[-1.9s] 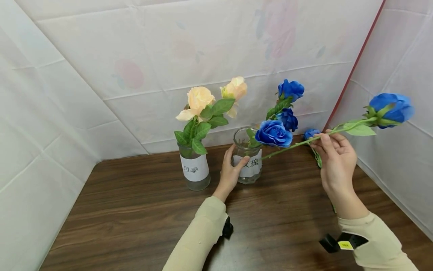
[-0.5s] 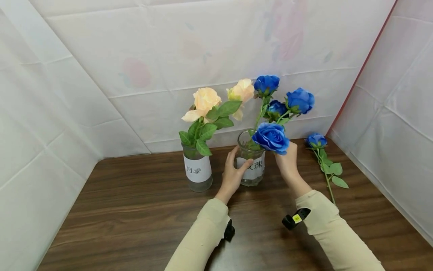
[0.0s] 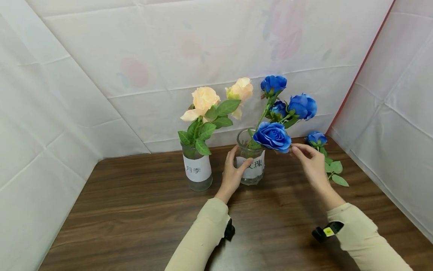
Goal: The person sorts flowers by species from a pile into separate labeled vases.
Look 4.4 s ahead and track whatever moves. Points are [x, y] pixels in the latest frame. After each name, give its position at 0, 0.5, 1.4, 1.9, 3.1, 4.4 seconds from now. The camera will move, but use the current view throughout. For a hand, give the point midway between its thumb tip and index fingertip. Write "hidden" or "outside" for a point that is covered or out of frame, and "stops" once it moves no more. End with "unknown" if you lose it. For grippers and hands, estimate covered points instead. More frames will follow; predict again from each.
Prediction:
blue rose with stem: [327, 164] [327, 164] [326, 165] [331, 166] [349, 126] hidden
right hand: [287, 146] [317, 161] [324, 176] [329, 176] [315, 141] unknown

